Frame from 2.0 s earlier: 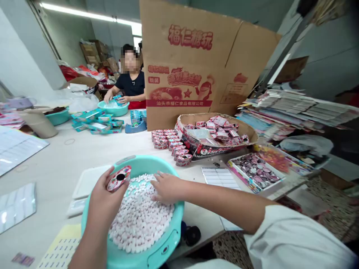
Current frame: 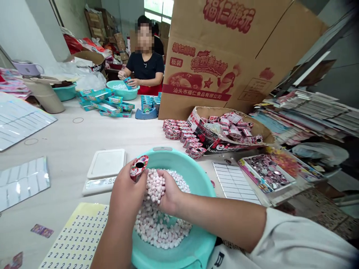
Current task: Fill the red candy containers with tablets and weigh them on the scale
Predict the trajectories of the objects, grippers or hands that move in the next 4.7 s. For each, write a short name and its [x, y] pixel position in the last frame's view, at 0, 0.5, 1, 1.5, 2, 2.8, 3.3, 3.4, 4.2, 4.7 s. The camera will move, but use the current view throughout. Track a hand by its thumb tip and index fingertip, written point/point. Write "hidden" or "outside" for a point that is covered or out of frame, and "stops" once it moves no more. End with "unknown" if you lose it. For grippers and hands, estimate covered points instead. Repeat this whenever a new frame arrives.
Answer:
red oval candy container: [139, 167] [151, 182] [157, 191] [159, 191] [160, 192] [160, 191] [160, 191] [158, 190] stops
handful of pale pink tablets: [155, 186] [172, 174] [173, 173] [175, 171] [175, 174] [170, 184] [167, 188] hidden hidden hidden
left hand: [146, 169]/[142, 160] [156, 184]/[145, 170] [163, 195]/[163, 181] [164, 194]/[166, 179] [164, 195]/[167, 182] [163, 198]/[163, 179] [165, 197]/[161, 176] [165, 195]/[159, 174] [160, 192]/[158, 182] [163, 192]/[157, 174]
right hand: [155, 174]/[145, 175] [174, 164]/[172, 163] unknown

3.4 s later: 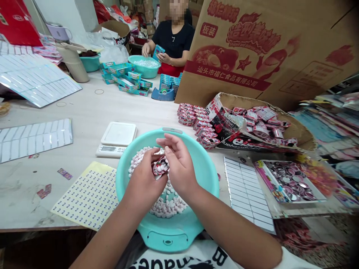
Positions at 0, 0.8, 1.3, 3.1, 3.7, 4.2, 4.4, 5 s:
red oval candy container: [160, 167] [158, 165] [159, 166] [118, 128] [118, 128] [119, 126] [121, 126] [142, 151]
left hand: [164, 171]/[163, 150] [161, 167]/[161, 158] [164, 168]/[160, 150] [94, 194]/[93, 182] [95, 192]/[92, 183] [119, 126]/[114, 117] [124, 128]/[127, 117] [138, 155]/[150, 141]
right hand: [166, 146]/[164, 136] [168, 160]/[162, 160] [167, 158]/[165, 157] [265, 152]/[263, 150] unknown

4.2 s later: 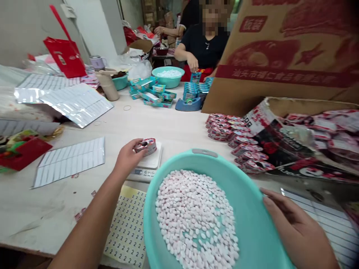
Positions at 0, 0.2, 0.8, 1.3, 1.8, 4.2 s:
red oval candy container: [146, 146] [148, 152] [169, 186] [172, 190] [181, 196] [153, 139]
left hand: [146, 150]/[141, 140] [153, 158]/[156, 146] [173, 206]/[188, 190] [181, 205]/[187, 189] [200, 220]/[193, 196] [175, 147]/[170, 136]
right hand: [265, 198]/[262, 193] [264, 198]/[259, 192] [274, 202]/[260, 192] [271, 202]/[259, 192] [244, 237]/[233, 199] [247, 198]/[235, 175]

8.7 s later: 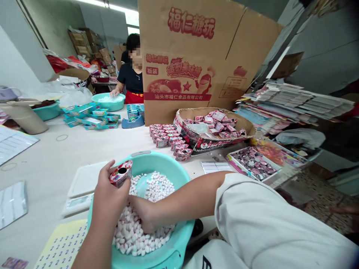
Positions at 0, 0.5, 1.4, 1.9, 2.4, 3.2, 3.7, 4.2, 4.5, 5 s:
red oval candy container: [121, 173] [116, 176] [141, 189] [140, 190] [138, 192] [137, 190] [134, 191] [134, 190] [135, 189] [135, 187]
handful of pale pink tablets: hidden hidden [151, 167] [147, 176] [145, 179] [136, 185] hidden hidden hidden hidden
left hand: [130, 175]/[114, 160] [126, 179]/[117, 168] [142, 195]/[144, 178] [143, 197]/[139, 174] [143, 196]/[142, 179] [141, 194]/[136, 175] [137, 193]/[139, 182] [141, 189]/[133, 175] [143, 189]/[133, 177] [140, 191]/[128, 177]

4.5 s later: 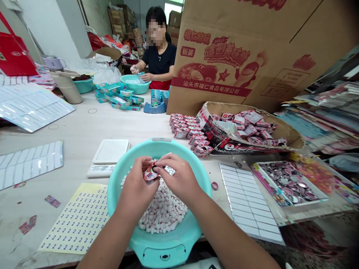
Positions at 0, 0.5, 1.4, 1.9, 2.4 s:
red oval candy container: [151, 173] [151, 171] [152, 170] [152, 171] [105, 147]
left hand: [158, 174]/[151, 160] [155, 176]/[146, 160] [154, 177]/[151, 160] [155, 175]/[152, 160] [117, 151]/[101, 132]
right hand: [156, 168]/[152, 167] [175, 159]/[165, 155] [170, 166]/[164, 160] [166, 171]/[153, 165] [178, 164]/[164, 160]

